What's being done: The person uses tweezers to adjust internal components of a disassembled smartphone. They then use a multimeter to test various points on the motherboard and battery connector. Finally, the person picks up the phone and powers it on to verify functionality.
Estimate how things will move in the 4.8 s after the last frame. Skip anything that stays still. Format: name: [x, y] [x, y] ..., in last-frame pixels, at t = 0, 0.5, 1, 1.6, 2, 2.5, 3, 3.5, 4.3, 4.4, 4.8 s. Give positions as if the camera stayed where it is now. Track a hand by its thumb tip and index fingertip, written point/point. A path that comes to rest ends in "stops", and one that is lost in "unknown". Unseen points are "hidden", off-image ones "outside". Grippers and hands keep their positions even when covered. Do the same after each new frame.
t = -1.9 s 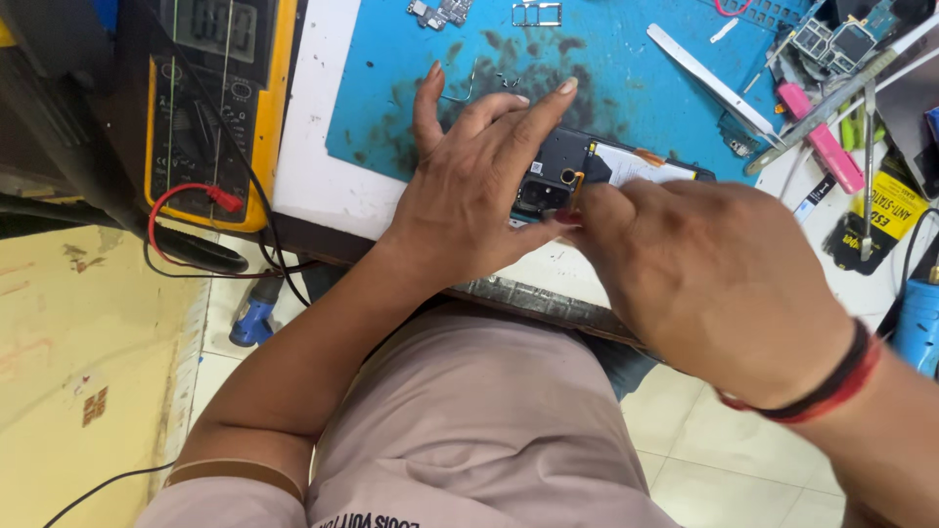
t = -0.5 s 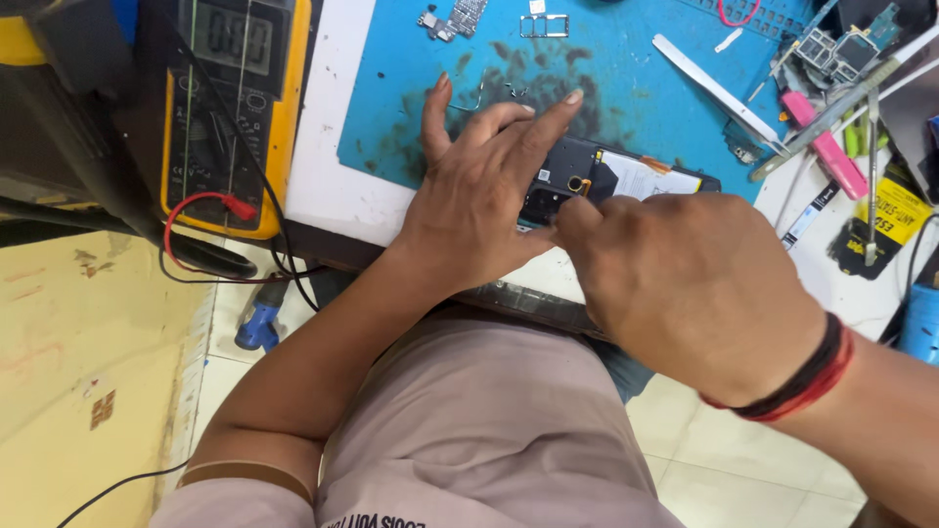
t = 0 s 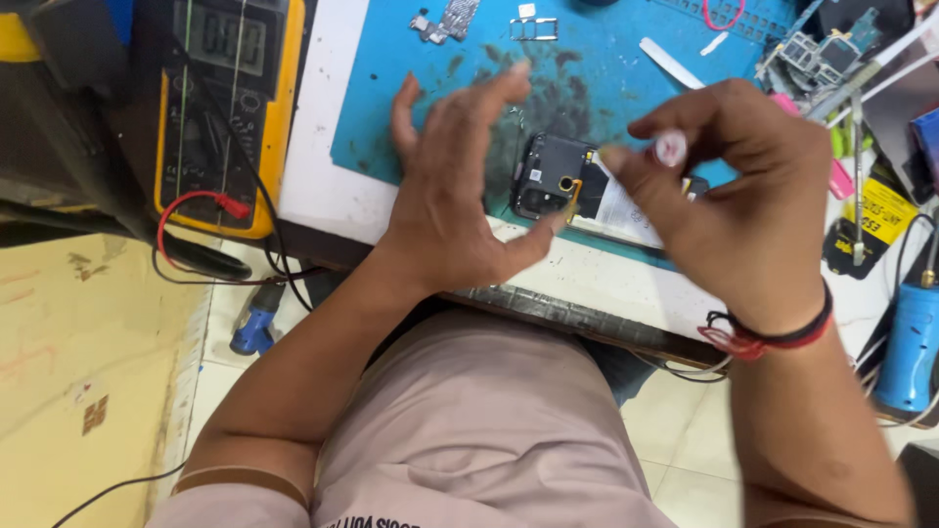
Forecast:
red precision screwdriver: [653, 154] [571, 59] [625, 104] [612, 150] [623, 148] [616, 157] [606, 155] [570, 188] [540, 200] [543, 198] [570, 175]
left hand: [551, 219]/[514, 78] [523, 167]/[484, 63] [525, 158]/[505, 122] [529, 166]/[525, 161] [533, 164]/[522, 162] [534, 166]/[523, 165] [556, 195]/[540, 143] [577, 241]/[554, 88] [559, 227]/[553, 87] stops
right hand: [611, 153]/[640, 131] [572, 59]/[616, 20] [637, 111]/[700, 57] [610, 150]/[668, 105] [630, 153]/[691, 108] [617, 162]/[677, 124] [602, 165]/[645, 117] [567, 187]/[579, 145] [563, 238]/[593, 226] [558, 225]/[609, 219] [547, 232]/[579, 222]

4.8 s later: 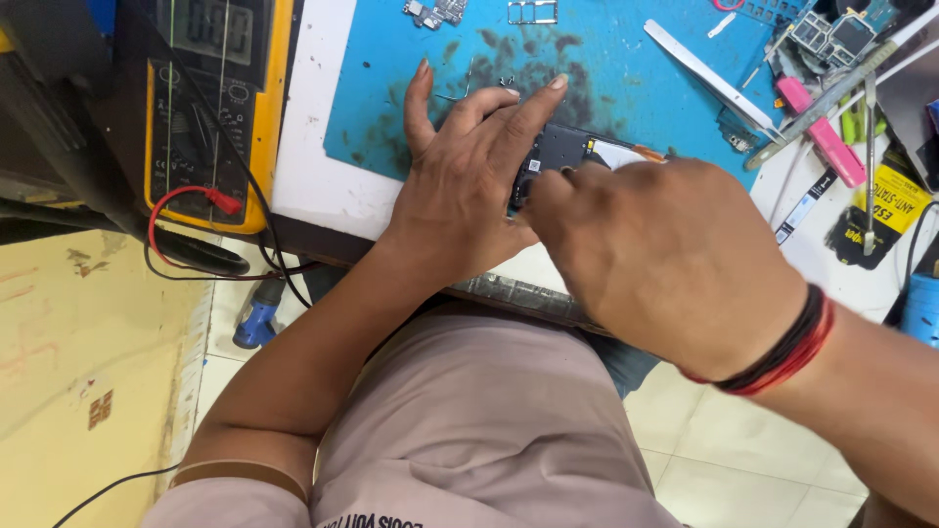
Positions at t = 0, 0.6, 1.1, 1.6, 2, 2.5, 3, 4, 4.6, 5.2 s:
red precision screwdriver: [572, 170] [619, 130] [663, 92] [609, 99] [641, 125] [641, 120] [639, 123] [640, 127] [614, 140] [566, 149]
left hand: [558, 216]/[554, 78] [553, 218]/[553, 81] [588, 224]/[508, 48] [582, 203]/[519, 54] [546, 159]/[528, 127] [522, 139]/[512, 130] [532, 141]/[529, 128] [528, 147]/[531, 131] [578, 218]/[545, 75] [580, 227]/[541, 72]
right hand: [548, 229]/[582, 219] [553, 215]/[584, 208] [619, 97]/[656, 73] [604, 109]/[658, 67] [640, 126]/[701, 90] [645, 123]/[707, 86] [634, 127]/[698, 91] [633, 130]/[699, 97] [602, 150]/[667, 89] [553, 153]/[570, 113]

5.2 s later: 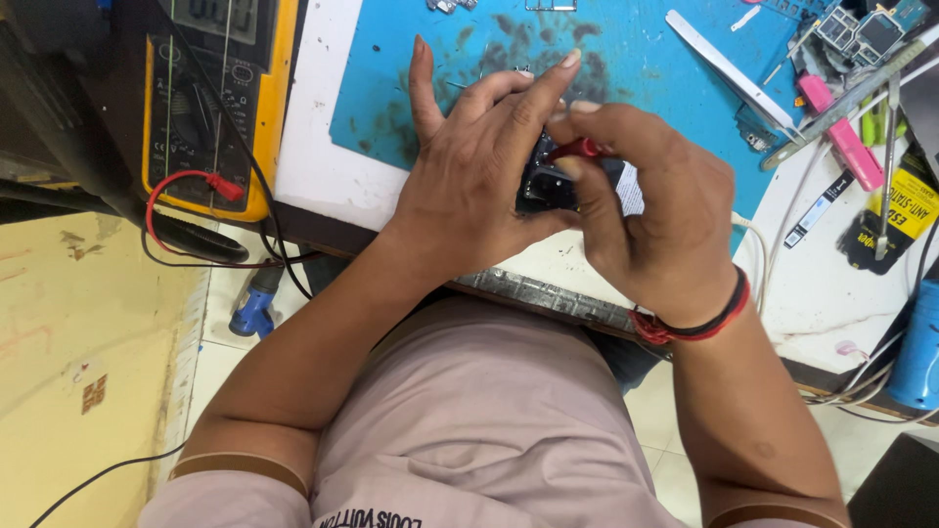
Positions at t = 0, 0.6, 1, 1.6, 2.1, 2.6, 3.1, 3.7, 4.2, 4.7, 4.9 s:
red precision screwdriver: [581, 148] [561, 159] [562, 161] [563, 158] [631, 127] [706, 92] [651, 118] [651, 139] [633, 119] [631, 112] [637, 97]
left hand: [590, 228]/[557, 65] [583, 232]/[560, 61] [580, 231]/[560, 60] [577, 229]/[561, 59] [579, 227]/[555, 62] [593, 204]/[508, 42] [558, 162]/[536, 113] [548, 149]/[540, 145] [584, 213]/[549, 47] [589, 209]/[544, 56] [590, 217]/[553, 50]
right hand: [566, 152]/[588, 111] [570, 160]/[628, 154] [576, 157]/[622, 143] [566, 159]/[614, 156] [541, 151]/[579, 132] [662, 96]/[707, 76] [644, 121]/[711, 87] [647, 144]/[716, 115] [631, 120]/[671, 79] [622, 111]/[648, 75] [604, 97]/[633, 73]

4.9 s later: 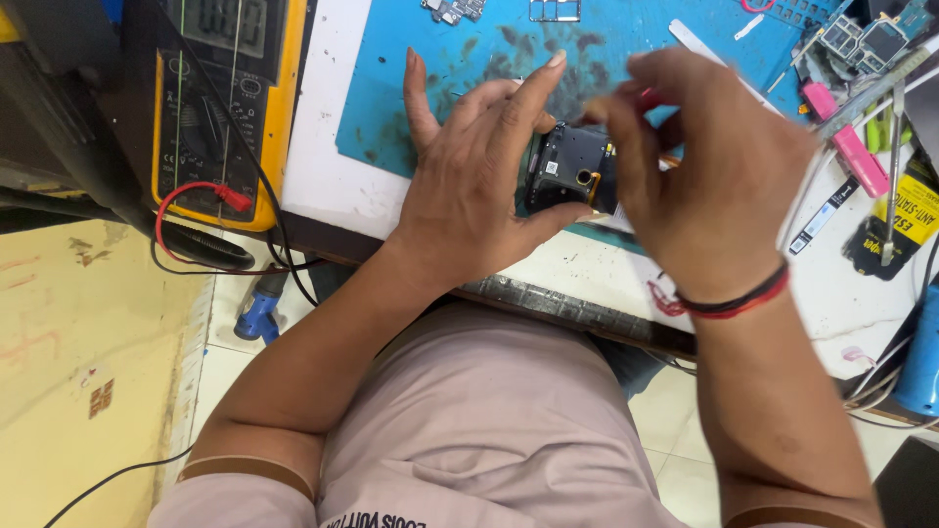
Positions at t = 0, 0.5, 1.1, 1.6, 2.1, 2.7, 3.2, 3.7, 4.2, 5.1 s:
red precision screwdriver: [637, 100] [606, 105] [596, 109] [586, 106] [586, 108] [587, 110] [765, 74] [667, 94] [652, 117] [662, 162]
left hand: [592, 218]/[553, 54] [584, 235]/[552, 59] [582, 234]/[551, 60] [583, 230]/[547, 58] [578, 233]/[542, 62] [581, 231]/[546, 63] [598, 230]/[572, 133] [523, 151]/[493, 67] [542, 149]/[529, 108] [592, 219]/[573, 121]
right hand: [604, 100]/[632, 77] [601, 113]/[682, 108] [590, 116]/[670, 110] [585, 109]/[654, 101] [580, 122]/[637, 106] [597, 89]/[658, 82] [765, 78]/[787, 68] [652, 95]/[731, 51] [650, 120]/[723, 76] [660, 171]/[725, 121]

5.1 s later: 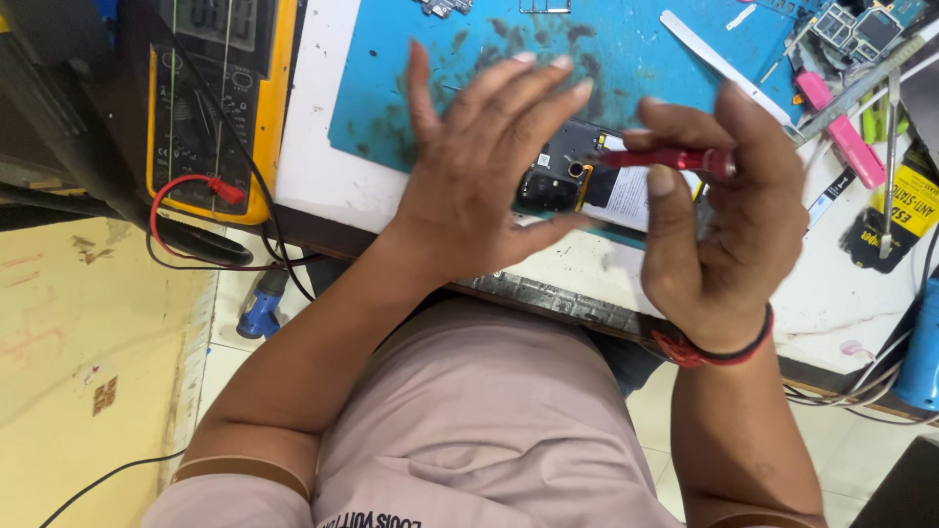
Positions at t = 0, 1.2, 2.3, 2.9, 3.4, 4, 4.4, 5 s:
red precision screwdriver: [660, 158] [615, 226] hidden [652, 205] [652, 50] [648, 63] [676, 106] [676, 119]
left hand: [590, 216]/[571, 117] [585, 235]/[584, 79] [584, 234]/[585, 74] [590, 243]/[586, 79] [563, 168]/[521, 44] [574, 161]/[496, 33] [564, 156]/[548, 80] [551, 140]/[540, 114]
right hand: [659, 167]/[724, 116] [623, 239]/[660, 237] [615, 240]/[670, 247] [619, 212]/[652, 186] [640, 50]/[703, 14] [646, 69]/[705, 32] [680, 111]/[746, 77] [678, 125]/[750, 87]

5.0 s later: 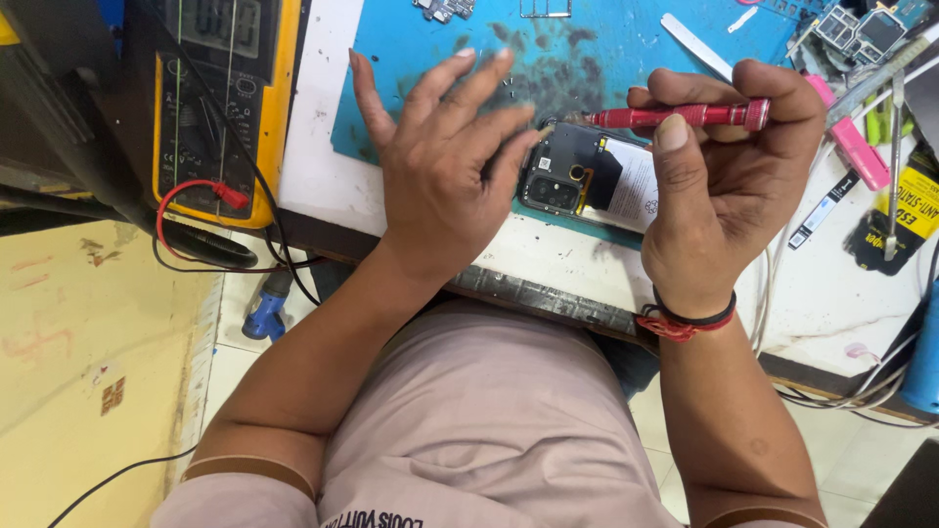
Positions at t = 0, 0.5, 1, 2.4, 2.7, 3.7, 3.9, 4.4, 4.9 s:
red precision screwdriver: [666, 116] [660, 131] [655, 137] [820, 211] [814, 217] [801, 211] [789, 214] [773, 135] [603, 44]
left hand: [545, 139]/[533, 113] [547, 145]/[542, 140] [545, 155]/[542, 150] [585, 234]/[591, 96] [586, 231]/[592, 94] [584, 234]/[585, 98] [583, 233]/[584, 100] [586, 180]/[535, 44] [559, 151]/[501, 29]
right hand: [669, 122]/[740, 83] [654, 137]/[722, 94] [638, 145]/[709, 102] [810, 231]/[884, 205] [786, 221]/[841, 217] [783, 211]/[813, 213] [777, 213]/[807, 216] [743, 127]/[777, 112] [604, 46]/[655, 13]

